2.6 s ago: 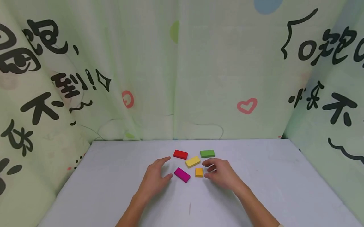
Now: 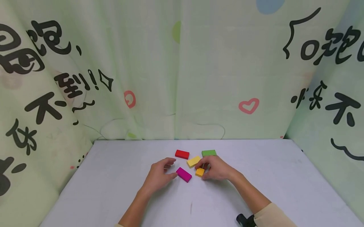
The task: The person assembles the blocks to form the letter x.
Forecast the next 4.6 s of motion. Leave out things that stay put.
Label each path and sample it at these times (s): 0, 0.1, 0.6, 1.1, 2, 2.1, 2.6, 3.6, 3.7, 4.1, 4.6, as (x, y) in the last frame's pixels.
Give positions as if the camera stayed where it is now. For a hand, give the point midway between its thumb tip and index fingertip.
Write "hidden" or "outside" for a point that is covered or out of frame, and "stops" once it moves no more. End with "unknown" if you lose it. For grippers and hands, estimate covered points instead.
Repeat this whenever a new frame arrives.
small orange-yellow square block: (200, 172) (200, 172) (200, 172) (201, 172) (203, 177) (203, 178) (198, 184) (196, 191) stops
left hand: (182, 166) (182, 167) (184, 167) (185, 168) (185, 166) (186, 166) (186, 166) (186, 167) (187, 167) (188, 169) (189, 171)
right hand: (203, 172) (203, 172) (203, 171) (204, 171) (206, 176) (206, 177) (201, 183) (199, 192) stops

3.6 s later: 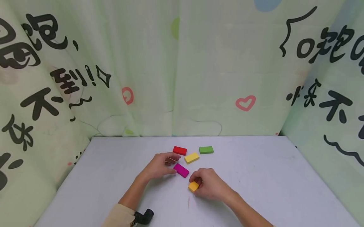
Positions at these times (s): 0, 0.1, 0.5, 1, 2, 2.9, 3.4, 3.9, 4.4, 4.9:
left hand: (184, 163) (184, 164) (186, 165) (187, 167) (189, 170) (189, 171) stops

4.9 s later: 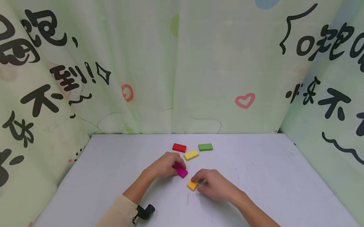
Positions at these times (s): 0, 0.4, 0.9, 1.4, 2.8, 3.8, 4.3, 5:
left hand: (188, 170) (188, 170) (188, 171) (188, 172) (190, 176) stops
right hand: (200, 184) (201, 191) (203, 193) stops

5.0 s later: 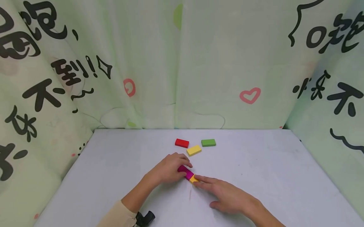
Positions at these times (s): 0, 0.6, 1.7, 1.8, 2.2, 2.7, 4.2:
left hand: (194, 171) (191, 180) (195, 188) stops
right hand: (206, 191) (206, 191) (207, 189) (208, 188) (209, 184) (210, 174) (204, 155)

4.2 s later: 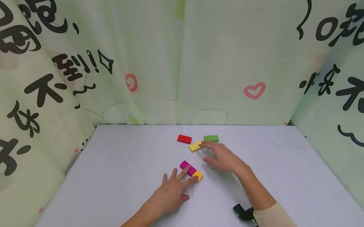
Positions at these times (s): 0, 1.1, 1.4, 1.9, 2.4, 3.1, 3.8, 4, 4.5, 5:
light yellow rectangular block: (196, 146) (196, 146) (196, 146) (197, 146) (197, 147) (198, 147) (200, 149) (201, 149) (203, 151) (206, 155)
right hand: (206, 152) (205, 143) (204, 144) (201, 145) (201, 145) (202, 146) (205, 147) (206, 147) (208, 150) (211, 153)

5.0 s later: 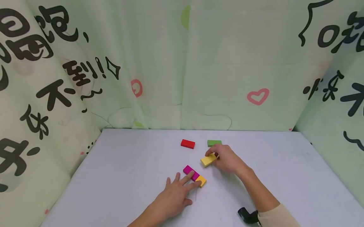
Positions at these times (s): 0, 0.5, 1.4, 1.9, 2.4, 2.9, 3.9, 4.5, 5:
light yellow rectangular block: (209, 160) (210, 163) (213, 167) (212, 169) (210, 171) stops
right hand: (214, 158) (216, 162) (217, 165) (217, 167) (215, 169) (213, 169) stops

